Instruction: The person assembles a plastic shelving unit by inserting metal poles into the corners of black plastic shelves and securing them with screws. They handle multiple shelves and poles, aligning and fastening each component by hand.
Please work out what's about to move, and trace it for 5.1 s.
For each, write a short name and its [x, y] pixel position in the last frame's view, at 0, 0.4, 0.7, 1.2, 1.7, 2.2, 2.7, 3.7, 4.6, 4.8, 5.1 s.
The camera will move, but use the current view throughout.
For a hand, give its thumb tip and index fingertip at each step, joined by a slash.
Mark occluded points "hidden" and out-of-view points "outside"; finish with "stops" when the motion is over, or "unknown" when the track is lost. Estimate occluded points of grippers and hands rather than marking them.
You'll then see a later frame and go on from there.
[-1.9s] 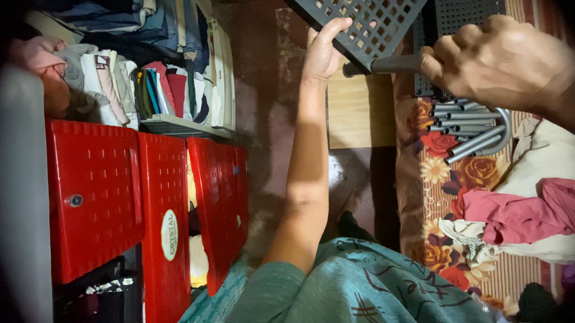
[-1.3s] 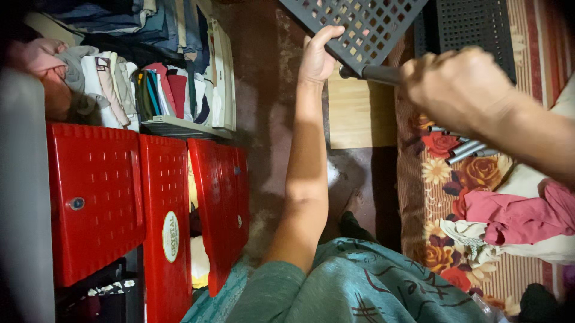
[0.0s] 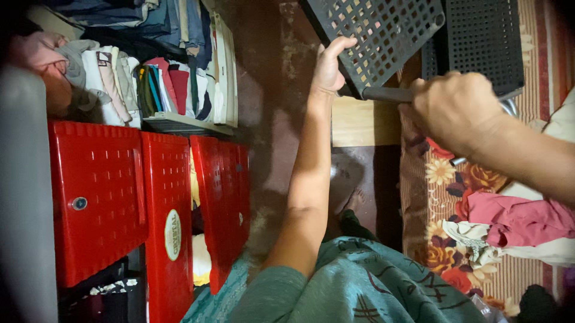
black perforated plastic shelf: [377, 31] [376, 26] [375, 29] [380, 26] [380, 32] [389, 30] [375, 32] [369, 43] [370, 50] [375, 45] [373, 43]
gray metal pole: [418, 97] [425, 78] [419, 83] [425, 82] [427, 85] [408, 108] [357, 105] [326, 47] [335, 64] [345, 84] [363, 92]
left hand: [350, 40]/[354, 31] [358, 21]/[359, 20] [356, 25]/[357, 19] [359, 19]/[359, 14] [356, 24]/[358, 18] [352, 36]/[357, 24] [328, 45]/[340, 32] [290, 71]/[308, 65] [320, 46]/[328, 43] [332, 34]/[337, 45] [334, 33]/[341, 51]
right hand: [412, 107]/[438, 99] [410, 82]/[442, 78] [394, 93]/[427, 82] [398, 94]/[418, 80] [402, 81]/[407, 68] [367, 97]/[398, 96] unknown

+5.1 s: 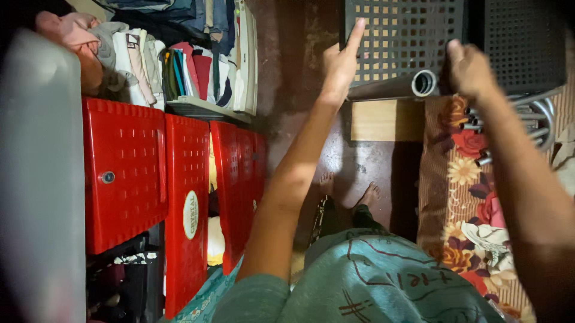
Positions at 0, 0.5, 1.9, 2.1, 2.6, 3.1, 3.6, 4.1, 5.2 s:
black perforated plastic shelf: [402, 38] [399, 34] [411, 37] [413, 37] [408, 32] [391, 32] [387, 37] [375, 56] [359, 52]
gray metal pole: [388, 88] [440, 83] [434, 99] [442, 101] [429, 104] [417, 117] [399, 99] [344, 98] [304, 69]
left hand: [364, 26]/[369, 44] [381, 9]/[381, 35] [382, 20]/[387, 38] [381, 20]/[387, 34] [372, 18]/[380, 22] [358, 28]/[369, 34] [349, 57]/[357, 59] [333, 74]/[347, 90] [378, 100]/[386, 95]
right hand: [455, 37]/[457, 49] [424, 84]/[428, 60] [392, 103]/[414, 100] [408, 101]/[415, 95] [391, 96]/[402, 87] [395, 46]/[403, 55] [392, 56]/[400, 44] [430, 51]/[449, 67] [416, 50]/[410, 78]

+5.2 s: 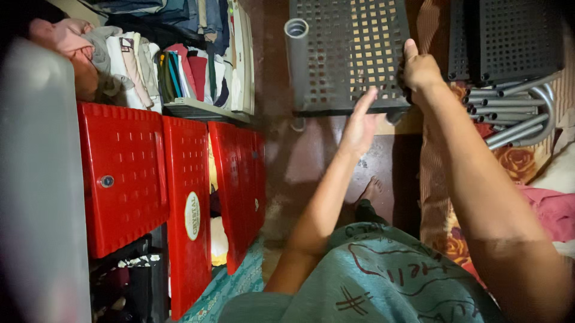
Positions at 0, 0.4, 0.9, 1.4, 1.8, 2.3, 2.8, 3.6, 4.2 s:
black perforated plastic shelf: [352, 47] [355, 46] [364, 44] [370, 30] [387, 16] [385, 12] [388, 10] [375, 20] [380, 19]
gray metal pole: [298, 67] [286, 65] [271, 66] [291, 63] [298, 64] [299, 56] [303, 52] [294, 59] [299, 56]
gray metal pole: hidden hidden hidden hidden hidden hidden hidden [491, 125] [563, 104]
left hand: [372, 94]/[380, 88] [390, 89]/[395, 85] [393, 80]/[393, 60] [402, 85]/[403, 70] [411, 82]/[411, 69] [411, 79]/[411, 70] [411, 76]/[411, 60] [396, 85]/[393, 73] [402, 84]/[396, 68]
right hand: [408, 42]/[405, 69] [415, 39]/[401, 59] [423, 61]/[405, 74] [414, 78]/[401, 87] [438, 96]/[431, 103] [454, 112]/[456, 118] [468, 130]/[467, 121] [472, 125]/[475, 128] [566, 105]/outside

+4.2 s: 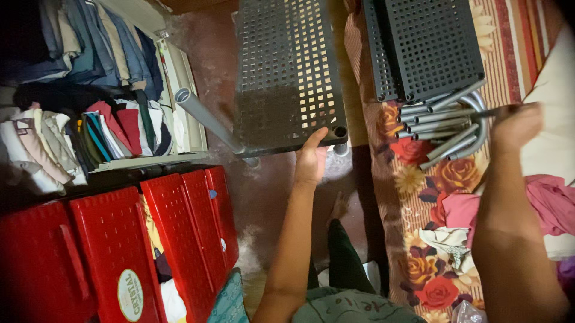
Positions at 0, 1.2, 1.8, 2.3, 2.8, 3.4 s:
black perforated plastic shelf: [287, 70] [271, 87] [260, 93] [263, 93] [256, 104] [265, 117]
gray metal pole: [210, 122] [194, 129] [176, 132] [176, 137] [173, 140] [176, 112]
gray metal pole: [503, 111] [369, 151] [354, 155] [343, 152] [339, 157] [320, 172]
left hand: [323, 132]/[316, 115] [317, 136]/[315, 116] [306, 141]/[306, 121] [297, 142]/[299, 126] [289, 141]/[297, 130] [257, 148]/[271, 135]
right hand: [506, 111]/[516, 110] [363, 122]/[370, 115] [313, 101]/[319, 109] [311, 101]/[324, 109] [311, 106]/[319, 114] [304, 120]/[309, 125]

